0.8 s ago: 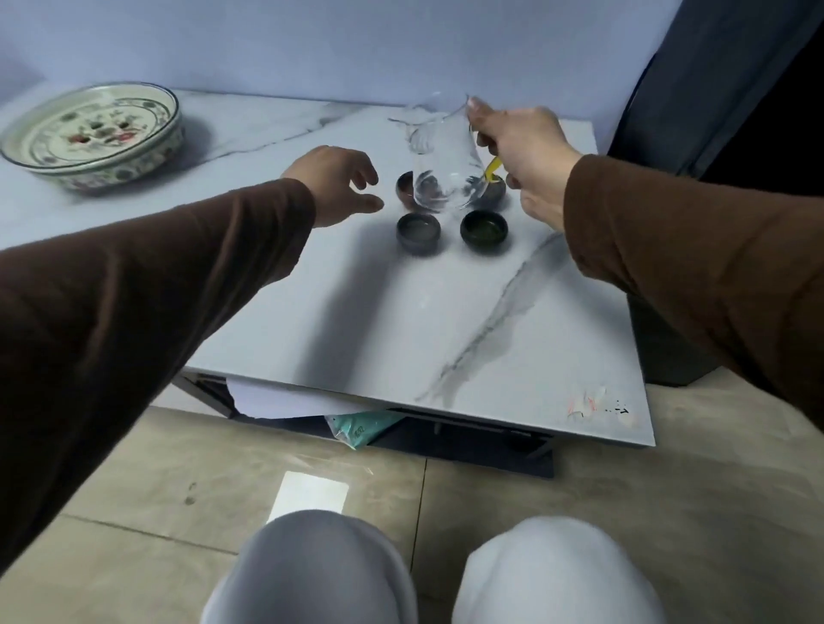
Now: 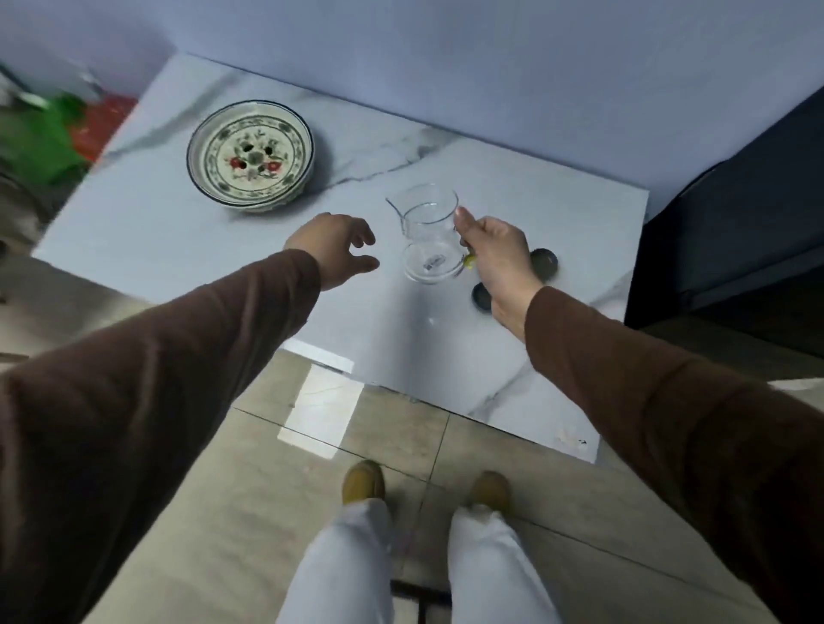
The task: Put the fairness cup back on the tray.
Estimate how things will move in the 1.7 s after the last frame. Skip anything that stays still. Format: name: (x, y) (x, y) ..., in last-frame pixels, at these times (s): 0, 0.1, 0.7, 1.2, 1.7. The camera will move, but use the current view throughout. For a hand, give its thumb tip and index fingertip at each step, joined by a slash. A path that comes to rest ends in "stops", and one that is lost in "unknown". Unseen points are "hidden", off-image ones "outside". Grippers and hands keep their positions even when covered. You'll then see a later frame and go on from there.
clear glass fairness cup with yellow handle: (430, 235) (389, 228) (227, 166) (187, 119) (222, 121)
left hand: (376, 262)/(370, 243) (333, 257)/(329, 236) (183, 196)/(187, 186) (149, 138)/(156, 138) (179, 139)/(188, 139)
right hand: (456, 207)/(460, 239) (415, 200)/(425, 236) (253, 151)/(272, 190) (213, 121)/(208, 141) (246, 129)/(231, 136)

